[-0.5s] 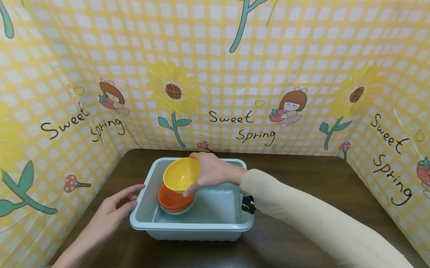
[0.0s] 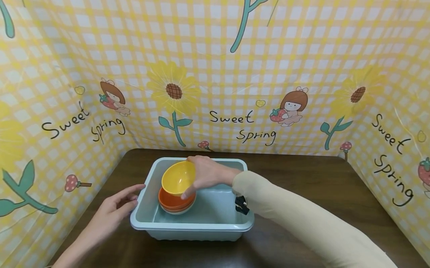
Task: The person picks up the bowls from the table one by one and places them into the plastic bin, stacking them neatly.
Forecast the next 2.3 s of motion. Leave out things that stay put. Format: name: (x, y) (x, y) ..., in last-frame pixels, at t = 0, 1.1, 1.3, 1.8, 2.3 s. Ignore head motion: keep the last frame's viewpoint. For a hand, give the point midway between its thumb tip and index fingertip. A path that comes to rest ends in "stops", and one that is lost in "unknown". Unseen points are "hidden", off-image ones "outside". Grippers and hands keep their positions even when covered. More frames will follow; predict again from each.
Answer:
yellow bowl: (179, 179) (174, 187) (173, 188) stops
right hand: (178, 175) (173, 183) (171, 184) (171, 187) (172, 188)

